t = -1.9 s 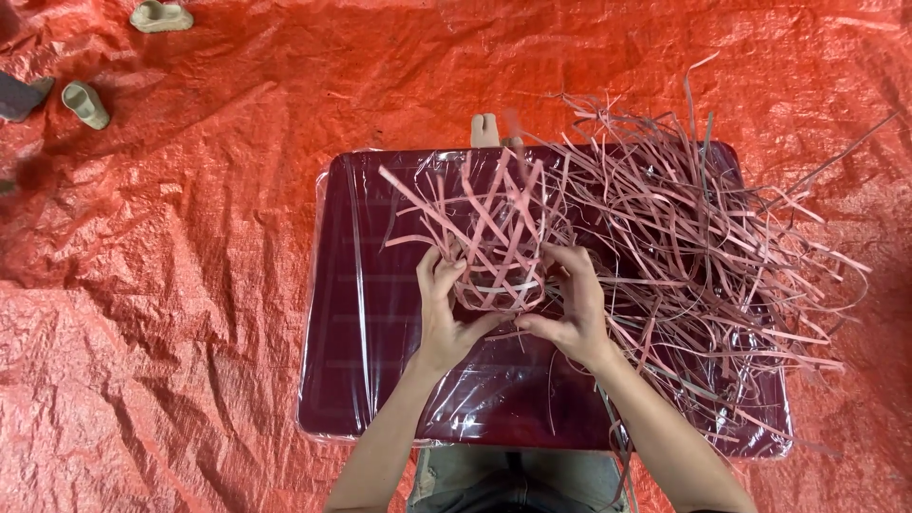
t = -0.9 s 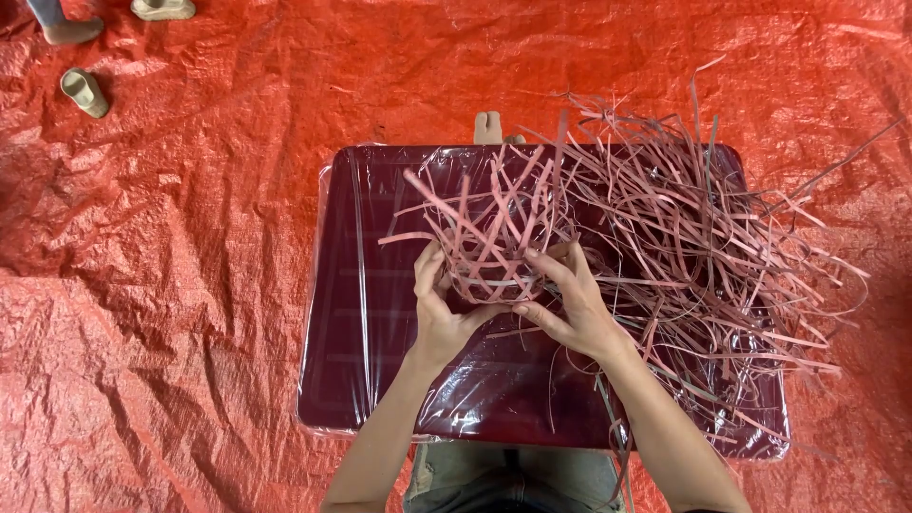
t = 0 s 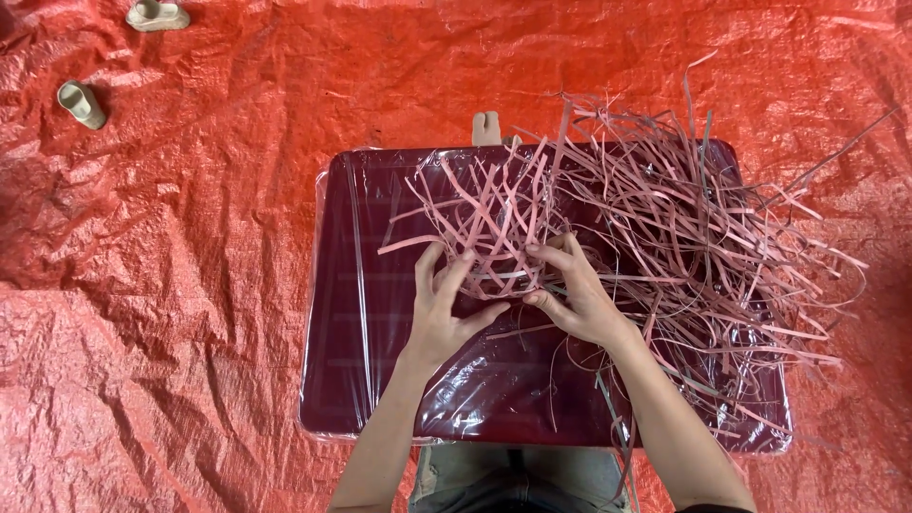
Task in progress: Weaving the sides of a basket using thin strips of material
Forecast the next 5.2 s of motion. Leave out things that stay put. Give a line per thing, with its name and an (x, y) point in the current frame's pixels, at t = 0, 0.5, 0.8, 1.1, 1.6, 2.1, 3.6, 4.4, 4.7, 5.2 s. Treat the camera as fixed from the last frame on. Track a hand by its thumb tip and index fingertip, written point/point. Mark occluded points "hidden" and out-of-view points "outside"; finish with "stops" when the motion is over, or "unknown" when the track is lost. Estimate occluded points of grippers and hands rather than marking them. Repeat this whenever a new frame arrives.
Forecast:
partly woven pink basket: (497, 258) (495, 261) (494, 261) (499, 260) (473, 251) (487, 271) (511, 286) (512, 308) (513, 310) (534, 266)
left hand: (504, 300)/(465, 251) (494, 296)/(483, 262) (489, 295)/(484, 268) (500, 306)/(469, 259) (483, 290)/(408, 240) (506, 326)/(419, 250) (496, 400)/(490, 305) (457, 296)/(461, 282) (462, 296)/(461, 285) (485, 300)/(471, 254)
right hand: (522, 299)/(522, 245) (520, 305)/(520, 257) (519, 305)/(521, 258) (526, 300)/(530, 261) (515, 299)/(521, 250) (532, 283)/(536, 268) (536, 351)/(551, 230) (542, 369)/(532, 262) (543, 367)/(535, 257) (577, 278)/(556, 222)

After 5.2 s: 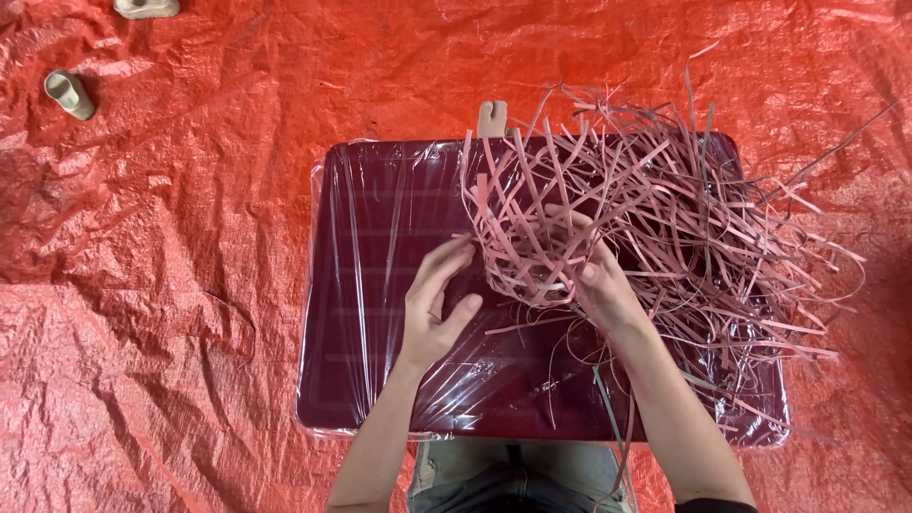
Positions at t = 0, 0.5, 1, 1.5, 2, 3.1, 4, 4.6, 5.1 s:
partly woven pink basket: (534, 259) (510, 265) (499, 267) (491, 260) (491, 261) (501, 263) (496, 259) (505, 261) (498, 264)
left hand: (485, 295)/(471, 248) (521, 315)/(477, 254) (516, 309)/(469, 248) (510, 299)/(458, 240) (507, 301)/(459, 242) (510, 293)/(494, 256) (505, 291)/(459, 241) (506, 307)/(455, 241) (522, 315)/(464, 248)
right hand: (578, 272)/(556, 215) (549, 270)/(541, 227) (539, 280)/(537, 233) (510, 294)/(506, 284) (511, 293)/(506, 284) (500, 298)/(513, 252) (521, 295)/(548, 250) (517, 297)/(555, 233) (512, 291)/(534, 236)

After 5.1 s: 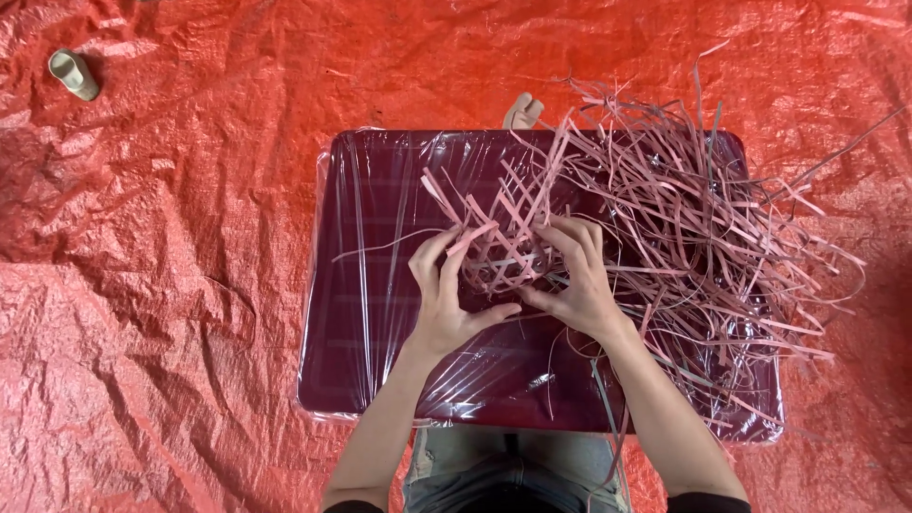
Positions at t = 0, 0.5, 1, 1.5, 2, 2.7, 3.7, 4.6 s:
partly woven pink basket: (502, 254) (501, 261) (514, 280) (515, 278) (513, 281) (514, 280) (507, 282) (506, 283)
left hand: (524, 305)/(470, 235) (513, 293)/(484, 243) (523, 324)/(511, 273) (516, 317)/(503, 272) (509, 321)/(504, 268) (515, 318)/(507, 262) (519, 324)/(510, 276) (521, 321)/(512, 263)
right hand: (514, 282)/(539, 227) (517, 285)/(529, 231) (529, 270)/(539, 259) (548, 279)/(539, 278) (540, 261)/(548, 250) (562, 253)/(579, 227) (544, 259)/(531, 251) (518, 271)/(518, 244)

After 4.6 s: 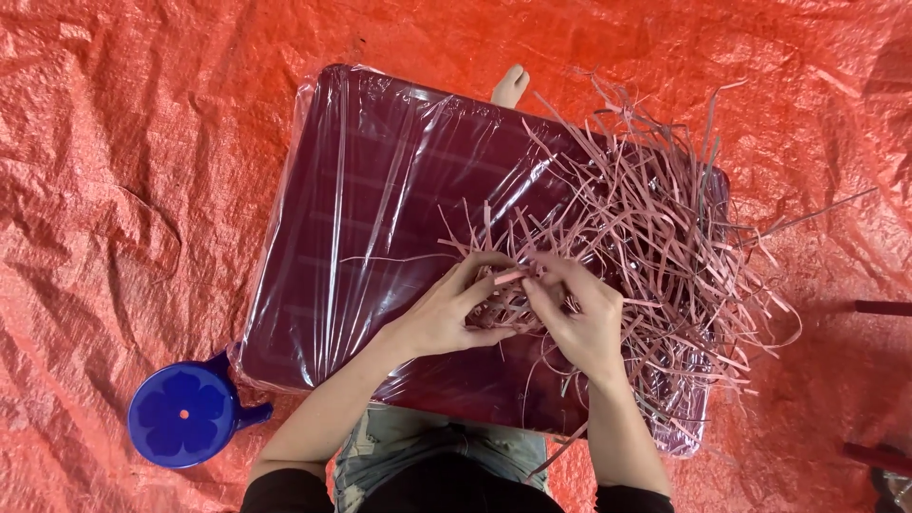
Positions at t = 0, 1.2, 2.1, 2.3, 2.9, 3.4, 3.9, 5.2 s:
partly woven pink basket: (513, 291) (512, 294) (507, 269) (495, 268) (490, 264) (491, 268) (490, 269) (496, 264)
left hand: (519, 332)/(525, 273) (506, 328)/(513, 264) (495, 291)/(493, 240) (485, 296)/(490, 246) (489, 279)/(481, 266) (487, 276)/(485, 270) (482, 269)/(479, 262) (451, 247)/(441, 207)
right hand: (526, 281)/(535, 254) (573, 289)/(552, 284) (530, 300)/(527, 286) (517, 306)/(513, 294) (499, 318)/(494, 305) (511, 312)/(506, 302) (516, 313)/(512, 286) (503, 301)/(513, 274)

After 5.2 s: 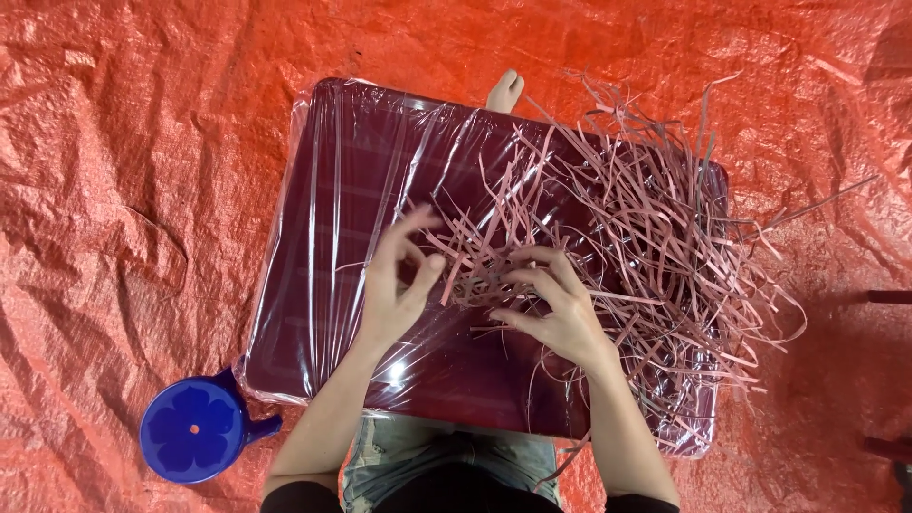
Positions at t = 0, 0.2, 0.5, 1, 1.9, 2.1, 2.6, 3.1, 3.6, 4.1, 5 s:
left hand: (440, 254)/(430, 215) (438, 265)/(431, 237) (475, 293)/(492, 275) (495, 290)/(465, 275) (502, 324)/(477, 291) (488, 305)/(472, 297) (495, 282)/(481, 276) (494, 275)/(475, 277) (489, 281)/(477, 280) (502, 286)/(478, 283) (490, 344)/(487, 274)
right hand: (496, 305)/(505, 278) (507, 293)/(511, 280) (511, 292)/(516, 284) (508, 285)/(513, 268) (510, 287)/(508, 281) (507, 287)/(509, 282) (502, 291)/(506, 287) (499, 291)/(501, 287) (500, 290)/(500, 285) stops

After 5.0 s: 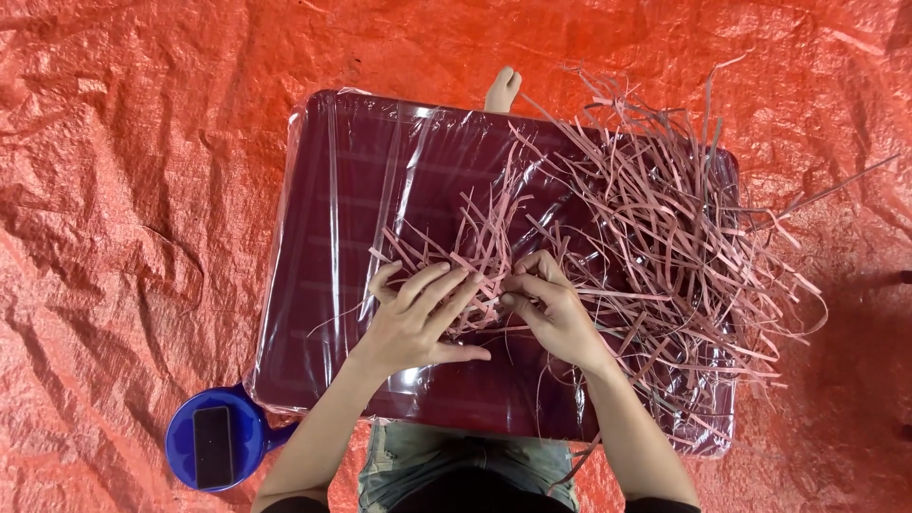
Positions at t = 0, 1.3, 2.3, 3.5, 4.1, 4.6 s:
left hand: (490, 354)/(483, 284) (481, 320)/(478, 276) (480, 310)/(491, 283) (482, 305)/(492, 280) (491, 313)/(491, 279) (489, 309)/(497, 313)
right hand: (504, 294)/(500, 292) (500, 294)/(498, 294) (502, 296)/(505, 291) (501, 300)/(503, 289) (506, 308)/(515, 300) (498, 310)/(509, 308)

